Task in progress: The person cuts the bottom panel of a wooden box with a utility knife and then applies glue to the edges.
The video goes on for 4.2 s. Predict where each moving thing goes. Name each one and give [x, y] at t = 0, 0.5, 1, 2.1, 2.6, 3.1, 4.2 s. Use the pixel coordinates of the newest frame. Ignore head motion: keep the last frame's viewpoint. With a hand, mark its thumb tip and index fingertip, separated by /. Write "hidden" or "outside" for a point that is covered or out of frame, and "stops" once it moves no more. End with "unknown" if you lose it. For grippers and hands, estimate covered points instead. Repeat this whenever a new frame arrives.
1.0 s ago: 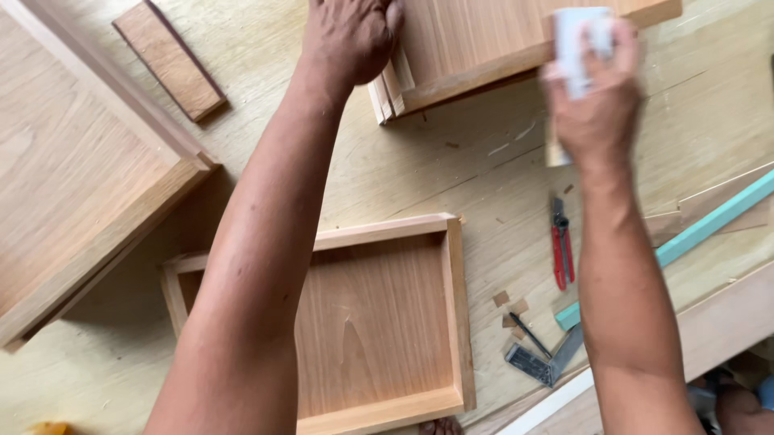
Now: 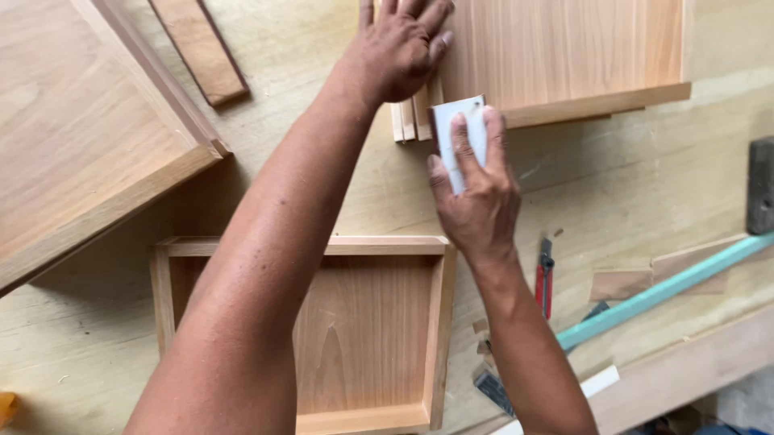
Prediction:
white sanding block: [460, 143] [455, 155] [483, 118] [468, 139] [583, 342] [508, 350] [509, 367]
shallow wooden box: [307, 338] [307, 338] [307, 338] [307, 338] [307, 338] [307, 338] [329, 349]
right hand: [435, 162]/[456, 119] [434, 172]/[456, 130] [460, 142]/[485, 99] [458, 164]/[486, 121] [575, 340]/[612, 325] [496, 352]/[529, 335] [465, 393]/[483, 383]

